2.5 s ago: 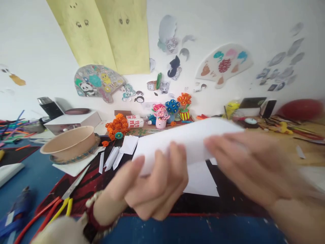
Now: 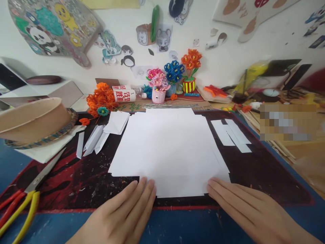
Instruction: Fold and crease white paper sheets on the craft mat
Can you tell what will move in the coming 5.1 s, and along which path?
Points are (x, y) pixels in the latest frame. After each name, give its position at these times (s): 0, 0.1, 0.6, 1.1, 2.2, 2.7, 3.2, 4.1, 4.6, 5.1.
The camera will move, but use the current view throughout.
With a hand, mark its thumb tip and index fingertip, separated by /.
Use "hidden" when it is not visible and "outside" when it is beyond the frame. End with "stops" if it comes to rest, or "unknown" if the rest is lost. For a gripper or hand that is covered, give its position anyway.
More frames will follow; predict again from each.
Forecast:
left hand: (139, 223)/(157, 197) (139, 224)/(156, 197) (141, 222)/(155, 200) (138, 225)/(155, 200) (139, 224)/(156, 200) (144, 217)/(158, 197) (160, 199)/(164, 190) (159, 201)/(163, 189) (154, 196)/(160, 188) (154, 197)/(162, 190)
right hand: (238, 213)/(208, 196) (238, 213)/(208, 196) (241, 215)/(209, 198) (240, 216)/(208, 198) (241, 215)/(210, 199) (230, 200)/(210, 193) (215, 196)/(201, 187) (222, 196)/(207, 190) (220, 194)/(206, 189) (220, 195)/(206, 188)

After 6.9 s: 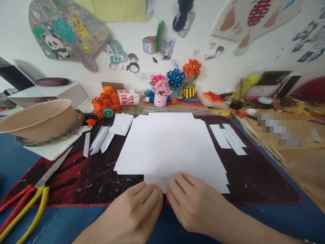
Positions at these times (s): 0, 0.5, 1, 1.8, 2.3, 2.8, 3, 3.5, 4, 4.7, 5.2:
white paper sheet with a folded edge: (173, 148) (172, 149) (173, 149) (169, 142) (167, 139) (167, 138) (167, 135) (168, 134) stops
left hand: (162, 205)/(162, 204) (159, 204)/(163, 203) (159, 209)/(164, 197) (165, 186)/(171, 177) (164, 172)/(166, 171) (160, 168)/(164, 167) (160, 164)/(162, 166) (160, 153)/(159, 156) (160, 148)/(159, 151) stops
right hand: (172, 195)/(169, 193) (186, 199)/(174, 189) (210, 203)/(190, 191) (205, 188)/(190, 178) (195, 167)/(187, 169) (192, 165)/(185, 167) (190, 163)/(185, 166) (183, 154)/(184, 157) (182, 150)/(184, 152) (182, 148)/(183, 149) (182, 148)/(183, 150)

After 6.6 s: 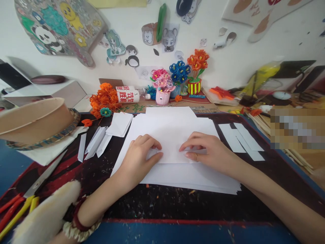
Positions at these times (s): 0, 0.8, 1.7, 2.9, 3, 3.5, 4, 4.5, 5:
left hand: (160, 153)/(161, 151) (168, 162)/(170, 156) (162, 164)/(168, 159) (162, 162)/(168, 161) (165, 163)/(171, 161) (167, 168)/(181, 161) stops
right hand: (187, 153)/(180, 153) (186, 154)/(183, 161) (185, 154)/(181, 158) (185, 154)/(184, 161) (185, 153)/(183, 160) (187, 152)/(182, 159) stops

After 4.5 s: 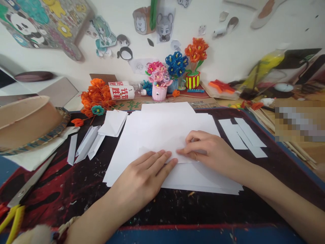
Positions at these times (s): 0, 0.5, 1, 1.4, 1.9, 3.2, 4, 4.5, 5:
left hand: (163, 172)/(177, 162) (163, 171)/(177, 162) (163, 172)/(176, 162) (163, 172)/(176, 161) (162, 171)/(177, 162) (159, 158)/(160, 154) (164, 160)/(167, 152) (167, 161)/(174, 150) (165, 161)/(172, 150)
right hand: (185, 152)/(179, 157) (185, 152)/(179, 157) (191, 158)/(187, 159) (195, 158)/(195, 162) (198, 157)/(195, 152) (194, 159)/(195, 162) stops

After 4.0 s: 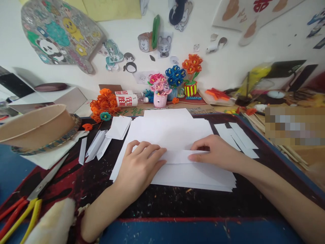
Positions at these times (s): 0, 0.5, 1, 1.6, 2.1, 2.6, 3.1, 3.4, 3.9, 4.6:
left hand: (164, 159)/(167, 152) (166, 160)/(173, 151) (165, 160)/(172, 151) (162, 160)/(177, 158) (161, 160)/(178, 164) (163, 162)/(178, 165) (162, 162)/(179, 164) (160, 163)/(178, 164) (156, 161)/(174, 165) (155, 161)/(171, 164)

